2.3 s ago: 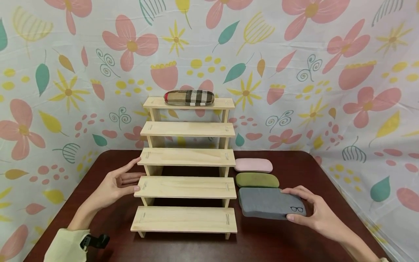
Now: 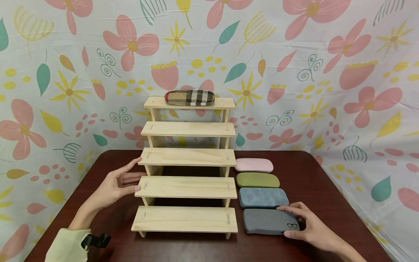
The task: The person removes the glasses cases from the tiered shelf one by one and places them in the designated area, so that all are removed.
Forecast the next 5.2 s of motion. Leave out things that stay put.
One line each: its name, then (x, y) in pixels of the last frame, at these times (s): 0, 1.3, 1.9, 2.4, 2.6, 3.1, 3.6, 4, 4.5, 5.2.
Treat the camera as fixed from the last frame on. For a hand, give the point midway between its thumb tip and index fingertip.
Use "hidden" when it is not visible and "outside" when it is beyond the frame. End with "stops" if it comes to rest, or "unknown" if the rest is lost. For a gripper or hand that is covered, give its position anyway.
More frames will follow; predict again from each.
right hand: (288, 219) (288, 218) (290, 211) (277, 193) (272, 186) (262, 159) (247, 127) (233, 109) (218, 97) (206, 95)

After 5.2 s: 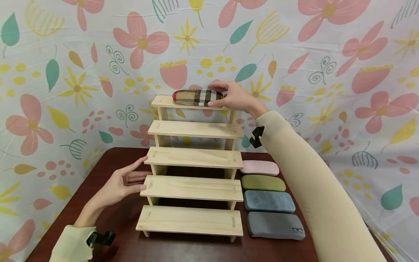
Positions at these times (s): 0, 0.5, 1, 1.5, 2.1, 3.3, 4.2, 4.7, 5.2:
plaid glasses case: (198, 98) (202, 98) (202, 98) (205, 98) (215, 101) (242, 120) (268, 148) (282, 161) (294, 170)
right hand: (215, 95) (216, 97) (216, 98) (221, 96) (230, 99) (259, 119) (285, 147) (299, 161) (310, 170)

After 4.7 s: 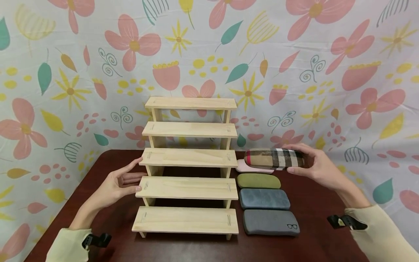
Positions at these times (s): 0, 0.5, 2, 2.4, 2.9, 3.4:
plaid glasses case: (275, 159) (287, 167) (315, 192) (315, 192) (313, 191) (311, 191)
right hand: (292, 158) (303, 167) (330, 189) (329, 190) (325, 190) (325, 189)

